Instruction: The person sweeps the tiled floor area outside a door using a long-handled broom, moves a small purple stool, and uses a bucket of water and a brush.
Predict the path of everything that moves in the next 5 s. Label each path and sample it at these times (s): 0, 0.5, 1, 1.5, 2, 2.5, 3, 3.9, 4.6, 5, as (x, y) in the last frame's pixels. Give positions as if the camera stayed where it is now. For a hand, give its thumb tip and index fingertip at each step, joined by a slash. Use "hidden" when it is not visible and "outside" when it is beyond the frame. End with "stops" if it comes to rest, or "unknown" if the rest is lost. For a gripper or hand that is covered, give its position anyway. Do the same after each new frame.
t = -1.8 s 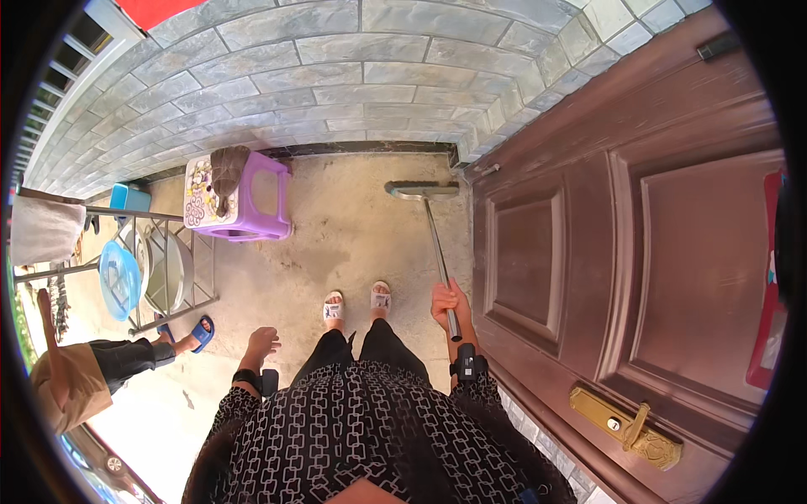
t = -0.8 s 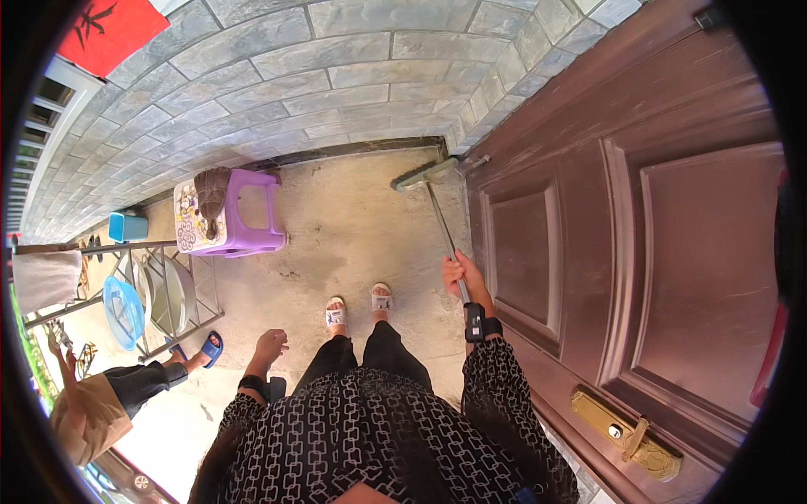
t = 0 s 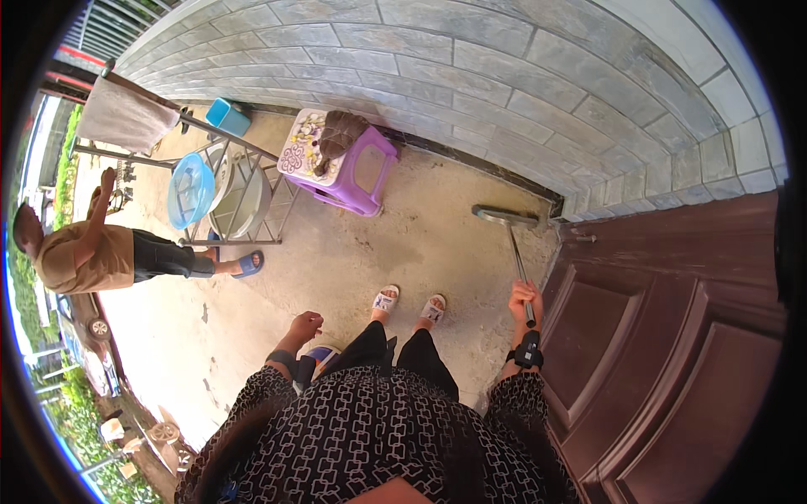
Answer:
long-handled broom: (517, 255) (516, 264) (535, 278) (424, 245) (423, 232) (442, 249) (433, 254) (425, 248) (428, 252) (462, 253)
purple plastic stool with floral top: (335, 160) (335, 160) (335, 160) (335, 160) (335, 160) (335, 160) (339, 156) (350, 156) (332, 215) (329, 195)
brown straw hand brush: (337, 136) (337, 136) (337, 136) (337, 136) (337, 136) (337, 136) (335, 146) (305, 150) (317, 144) (264, 149)
left hand: (321, 319)/(320, 319) (324, 321)/(323, 320) (324, 325)/(326, 326) (288, 278)/(292, 281) (328, 176)/(313, 194) (322, 169)/(316, 174) (323, 177)/(316, 181) (319, 184)/(316, 179) (332, 180)/(327, 175) (287, 204)/(283, 193)
right hand: (531, 279)/(528, 285) (535, 295)/(529, 301) (513, 321)/(516, 330) (432, 299)/(438, 304) (429, 286)/(431, 291) (443, 314)/(447, 316) (430, 321)/(432, 324) (417, 328)/(415, 331) (445, 322)/(444, 326) (484, 308)/(492, 313)

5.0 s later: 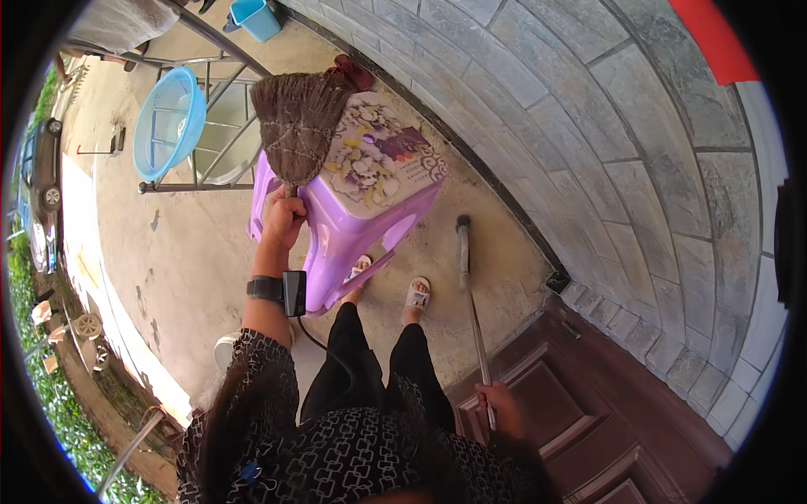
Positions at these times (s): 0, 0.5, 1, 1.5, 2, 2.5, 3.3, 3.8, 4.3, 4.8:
long-handled broom: (475, 321) (497, 325) (495, 299) (452, 244) (420, 208) (396, 243) (426, 303) (409, 336) (444, 368) (406, 367)
purple plastic stool with floral top: (351, 189) (305, 250) (314, 298) (303, 303) (301, 319) (297, 321) (282, 311) (279, 304) (270, 310) (261, 308)
brown straw hand brush: (299, 129) (362, 235) (313, 265) (253, 288) (239, 308) (233, 310) (221, 305) (213, 304) (215, 344) (212, 341)
left hand: (302, 209)/(301, 191) (334, 273)/(331, 266) (302, 311)/(303, 299) (278, 336)/(273, 322) (272, 356)/(265, 341) (267, 359)/(261, 345) (252, 356)/(246, 348) (244, 352)/(240, 349) (240, 373)/(235, 368) (225, 365)/(221, 363)
right hand: (477, 386)/(483, 394) (504, 396)/(505, 401) (481, 351)/(483, 355) (458, 305)/(461, 310) (439, 267)/(444, 268) (431, 329)/(436, 331) (438, 387)/(446, 392) (388, 372)/(391, 380) (429, 424)/(430, 424) (385, 403)/(388, 407)

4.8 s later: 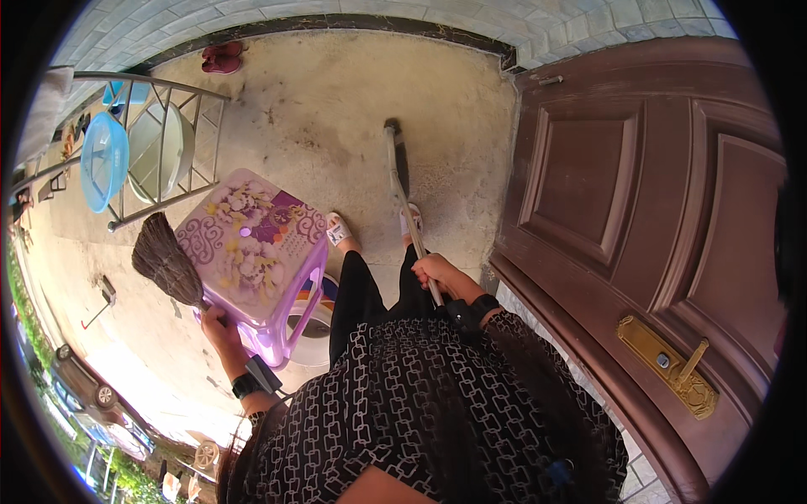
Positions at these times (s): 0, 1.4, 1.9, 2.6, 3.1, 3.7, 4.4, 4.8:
long-handled broom: (406, 208) (485, 235) (474, 220) (317, 159) (326, 164) (428, 75) (368, 76) (496, 70)
purple plastic stool with floral top: (251, 258) (255, 255) (255, 255) (233, 264) (228, 262) (223, 241) (230, 201) (239, 191)
brown straw hand brush: (169, 261) (172, 263) (170, 264) (161, 286) (160, 290) (152, 266) (147, 228) (153, 209)
left hand: (219, 312)/(214, 312) (224, 309)/(216, 307) (220, 311)/(212, 310) (213, 322)/(205, 314) (211, 324)/(202, 319) (202, 308)/(194, 303) (197, 274)/(191, 263) (198, 260)/(191, 249)
right hand: (413, 266)/(419, 268) (474, 274)/(479, 279) (472, 283)/(478, 286) (338, 193)/(352, 193) (339, 199)/(350, 197) (420, 131)/(423, 133) (412, 134)/(417, 133) (479, 93)/(480, 96)

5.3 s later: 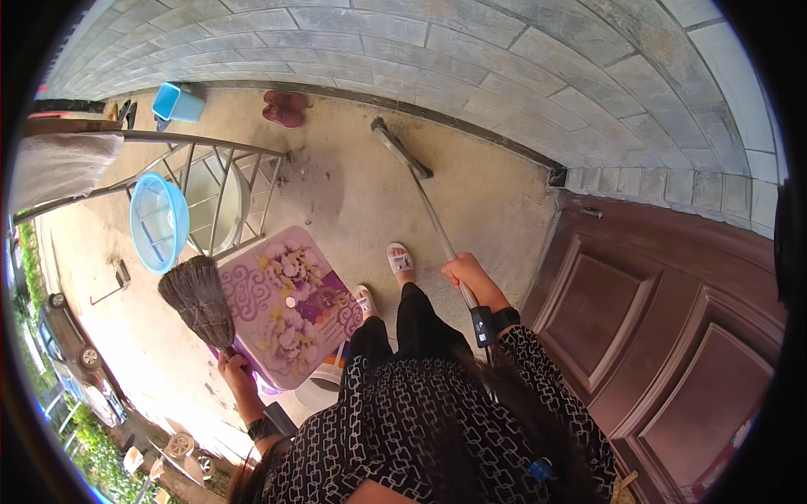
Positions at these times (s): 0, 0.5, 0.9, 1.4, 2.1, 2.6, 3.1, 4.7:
long-handled broom: (434, 218) (369, 207) (361, 184) (325, 226) (345, 252) (411, 245) (482, 297) (454, 322)
purple plastic stool with floral top: (285, 309) (284, 311) (279, 315) (276, 317) (275, 303) (298, 244) (343, 151) (353, 170)
brown straw hand brush: (199, 302) (207, 299) (207, 308) (203, 316) (197, 290) (230, 207) (260, 140) (311, 162)
left hand: (241, 359)/(233, 354) (236, 353)/(231, 351) (236, 361)/(230, 353) (236, 363)/(231, 357) (230, 351)/(223, 343) (257, 275)/(251, 272) (302, 178)/(300, 177) (322, 205)/(313, 217)
right hand: (446, 269)/(448, 274) (386, 257)/(390, 261) (366, 234)/(371, 239) (363, 272)/(371, 278) (373, 313)/(381, 319) (432, 308)/(437, 311) (468, 370)/(472, 373) (423, 399)/(424, 402)

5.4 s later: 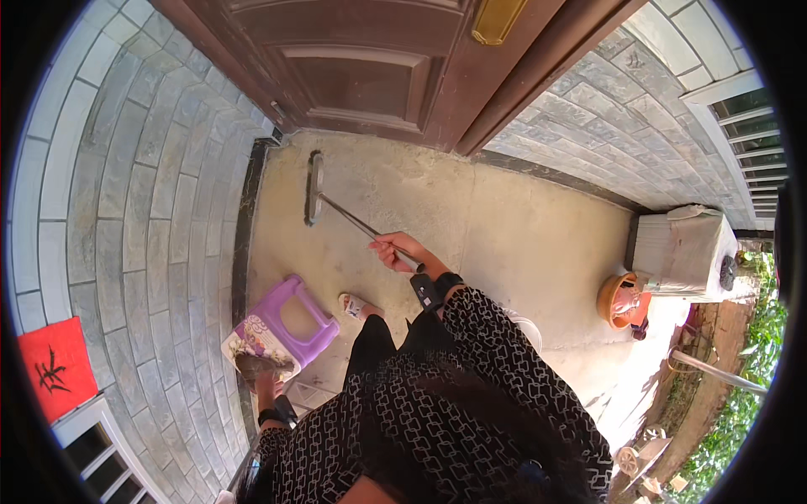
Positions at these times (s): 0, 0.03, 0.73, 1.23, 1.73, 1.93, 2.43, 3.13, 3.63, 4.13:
long-handled broom: (349, 217) (364, 213) (584, 268) (522, 209) (559, 206) (566, 202) (603, 242) (617, 290) (633, 243) (653, 250)
left hand: (269, 375)/(273, 377) (274, 367)/(276, 368) (369, 264)/(364, 265) (525, 246)/(520, 253) (539, 238)/(538, 239) (547, 239)/(545, 240) (583, 263)/(580, 263) (600, 305)/(592, 301) (615, 269)/(612, 267) (636, 263)/(634, 261)
right hand: (377, 246)/(374, 254) (382, 234)/(377, 242) (570, 273)/(574, 280) (551, 257)/(551, 261) (562, 237)/(560, 237) (578, 242)/(574, 240) (603, 261)/(601, 261) (617, 297)/(617, 298) (634, 275)/(628, 270) (651, 266)/(647, 264)

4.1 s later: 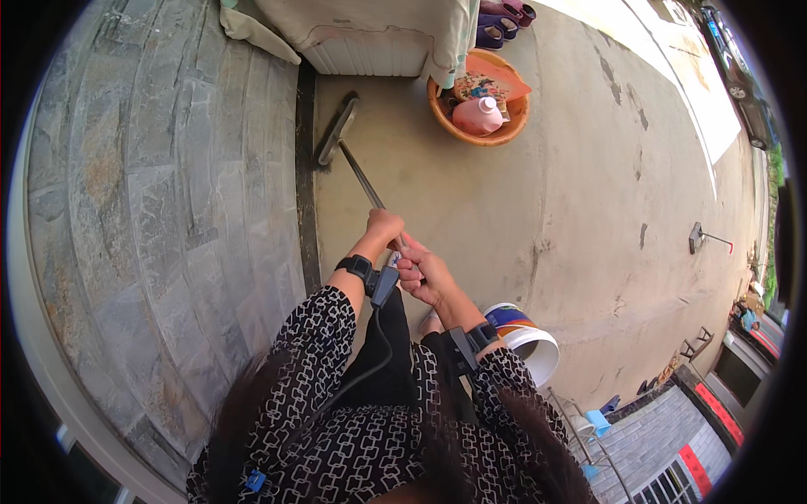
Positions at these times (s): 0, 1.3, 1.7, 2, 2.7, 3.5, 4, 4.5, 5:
long-handled broom: (362, 180) (497, 263) (510, 315) (515, 307) (450, 333) (384, 364) (337, 346) (296, 347) (304, 332)
white bucket with colorful label: (523, 346) (523, 346) (523, 346) (523, 346) (525, 355) (524, 358) (496, 348) (402, 245) (354, 155)
left hand: (402, 227)/(399, 232) (478, 311)/(467, 297) (477, 351)/(470, 344) (487, 358)/(486, 343) (419, 388)/(421, 377) (360, 404)/(366, 397) (328, 375)/(332, 373) (297, 389)/(302, 381) (301, 396)/(304, 391)
right hand: (407, 257)/(401, 238) (491, 348)/(490, 328) (489, 379)/(487, 363) (496, 387)/(499, 369) (515, 330)/(520, 327) (515, 381)/(516, 388) (505, 358)/(503, 365) (419, 254)/(425, 266) (360, 161)/(369, 168)

